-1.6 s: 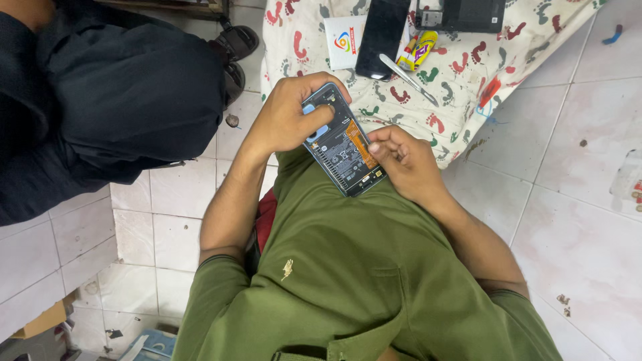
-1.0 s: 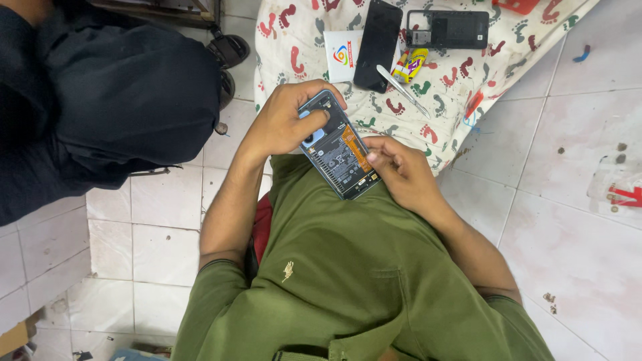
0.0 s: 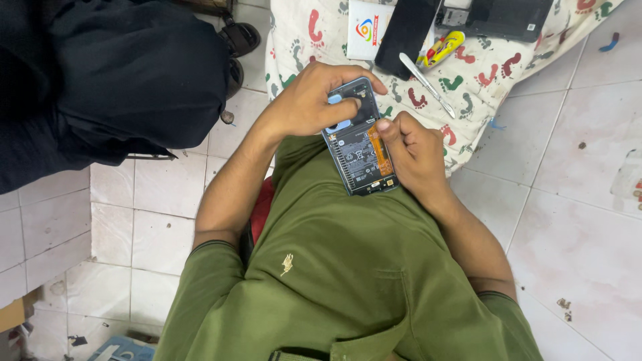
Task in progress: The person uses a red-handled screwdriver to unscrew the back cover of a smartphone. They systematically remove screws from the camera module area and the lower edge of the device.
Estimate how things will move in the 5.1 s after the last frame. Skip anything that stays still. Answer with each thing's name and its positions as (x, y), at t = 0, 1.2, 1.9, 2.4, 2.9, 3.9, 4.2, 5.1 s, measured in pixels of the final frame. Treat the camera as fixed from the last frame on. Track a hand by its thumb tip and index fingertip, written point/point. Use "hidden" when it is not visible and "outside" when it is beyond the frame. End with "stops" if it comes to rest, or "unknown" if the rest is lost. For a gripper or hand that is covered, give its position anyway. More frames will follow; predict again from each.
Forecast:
blue smartphone with exposed battery: (359, 138) (372, 151) (374, 160) (376, 157) (372, 155) (376, 150) (373, 147) (358, 134)
left hand: (354, 106)/(380, 88) (376, 131)/(402, 42) (375, 135)/(412, 45) (373, 123)/(409, 38) (373, 125)/(407, 44) (371, 129)/(420, 43) (367, 125)/(407, 36) (390, 110)/(380, 99)
right hand: (381, 121)/(394, 141) (395, 116)/(391, 90) (395, 92)/(383, 89) (393, 95)/(381, 77) (393, 85)/(394, 98) (401, 103)/(403, 92) (400, 120)/(396, 90) (412, 98)/(409, 90)

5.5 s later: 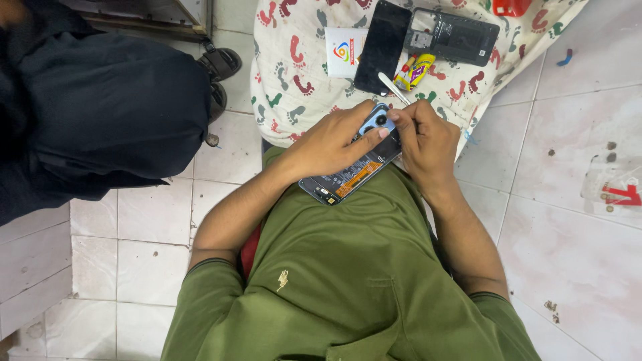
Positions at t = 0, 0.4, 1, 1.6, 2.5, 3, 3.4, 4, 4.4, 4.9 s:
blue smartphone with exposed battery: (353, 156) (355, 156) (355, 155) (358, 163) (351, 157) (339, 142) (330, 134) (329, 132) (330, 132) (350, 149)
red-handled screwdriver: (405, 68) (405, 68) (405, 68) (405, 68) (405, 68) (405, 68) (405, 68) (399, 62) (417, 35) (445, 142)
left hand: (383, 133)/(377, 117) (386, 131)/(380, 118) (386, 131)/(380, 121) (389, 145)/(379, 128) (378, 136)/(373, 124) (355, 108)/(360, 98) (335, 97)/(355, 87) (335, 90)/(358, 85) (328, 82)/(364, 88) (317, 87)/(369, 75)
right hand: (389, 101)/(398, 112) (403, 123)/(395, 110) (397, 113)/(392, 103) (401, 112)/(404, 124) (408, 131)/(412, 131) (443, 137)/(434, 142) (425, 64)/(415, 52) (406, 58)/(401, 48) (436, 54)/(426, 25) (428, 137)/(504, 148)

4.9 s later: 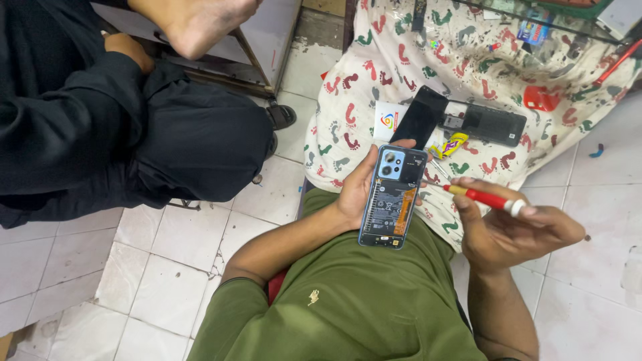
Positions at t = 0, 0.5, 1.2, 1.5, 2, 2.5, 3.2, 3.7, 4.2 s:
red-handled screwdriver: (478, 197) (441, 198) (420, 189) (409, 191) (402, 172) (398, 165) (404, 164) (411, 161) (426, 154)
left hand: (372, 144)/(415, 141) (365, 145)/(406, 137) (368, 148)/(409, 142) (373, 153)/(412, 147) (372, 156)/(410, 153) (373, 152)/(408, 154) (375, 154)/(412, 154) (378, 157)/(413, 157) (378, 155)/(420, 156)
right hand: (463, 193)/(529, 209) (430, 198)/(483, 211) (413, 193)/(464, 199) (397, 195)/(451, 200) (406, 196)/(444, 186) (400, 188)/(435, 174) (396, 191)/(428, 180) (398, 189)/(437, 175) (435, 168)/(470, 152)

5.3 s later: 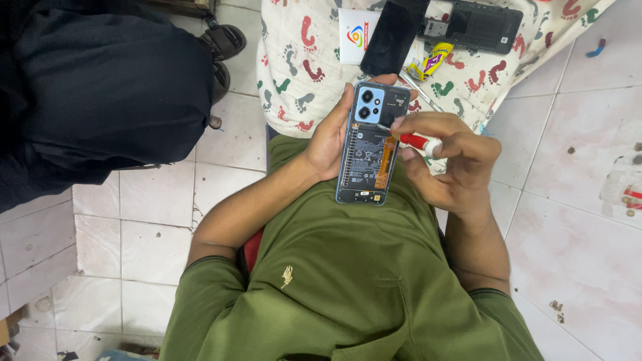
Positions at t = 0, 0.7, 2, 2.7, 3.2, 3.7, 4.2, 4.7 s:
red-handled screwdriver: (410, 139) (418, 129) (411, 130) (452, 81) (428, 75) (397, 99) (408, 93) (399, 86)
left hand: (346, 81)/(395, 79) (344, 84)/(395, 78) (340, 86)/(395, 80) (339, 93)/(382, 81) (343, 96)/(385, 86) (347, 96)/(381, 83) stops
right hand: (404, 150)/(446, 148) (412, 131)/(459, 117) (409, 138)/(461, 119) (443, 90)/(508, 80) (415, 81)/(482, 70) (393, 105)/(442, 98) (390, 97)/(452, 87) (388, 93)/(445, 65)

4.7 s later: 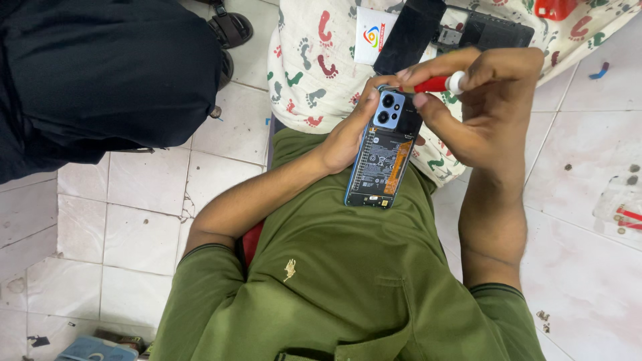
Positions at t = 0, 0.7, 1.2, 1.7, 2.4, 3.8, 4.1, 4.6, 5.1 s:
red-handled screwdriver: (427, 85) (438, 63) (446, 62) (435, 79) (448, 58) (461, 76) (456, 83) (426, 104) (432, 97)
left hand: (369, 92)/(402, 80) (371, 90)/(406, 83) (375, 94)/(410, 91) (375, 93)/(412, 89) (366, 89)/(416, 93) (362, 93)/(413, 88) (362, 91)/(413, 87) (362, 92)/(407, 89) (364, 92)/(407, 91)
right hand: (413, 92)/(480, 67) (418, 83)/(487, 58) (423, 81)/(494, 47) (416, 95)/(483, 77) (450, 46)/(488, 25) (448, 84)/(518, 77) (443, 90)/(515, 83) (416, 108)/(475, 100) (418, 97)/(488, 82)

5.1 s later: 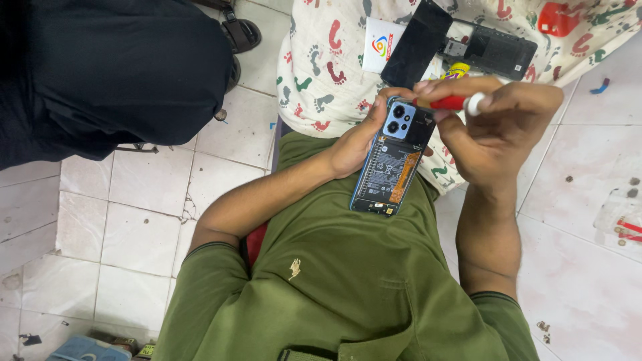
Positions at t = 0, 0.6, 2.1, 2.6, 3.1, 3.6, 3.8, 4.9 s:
red-handled screwdriver: (444, 103) (456, 90) (477, 86) (498, 120) (471, 132) (479, 118) (469, 139) (468, 113)
right hand: (430, 103)/(499, 90) (451, 96)/(514, 75) (492, 69)/(522, 60) (489, 119)/(557, 132) (450, 129)/(520, 138) (454, 131)/(526, 121) (456, 126)/(533, 125) (449, 131)/(514, 121)

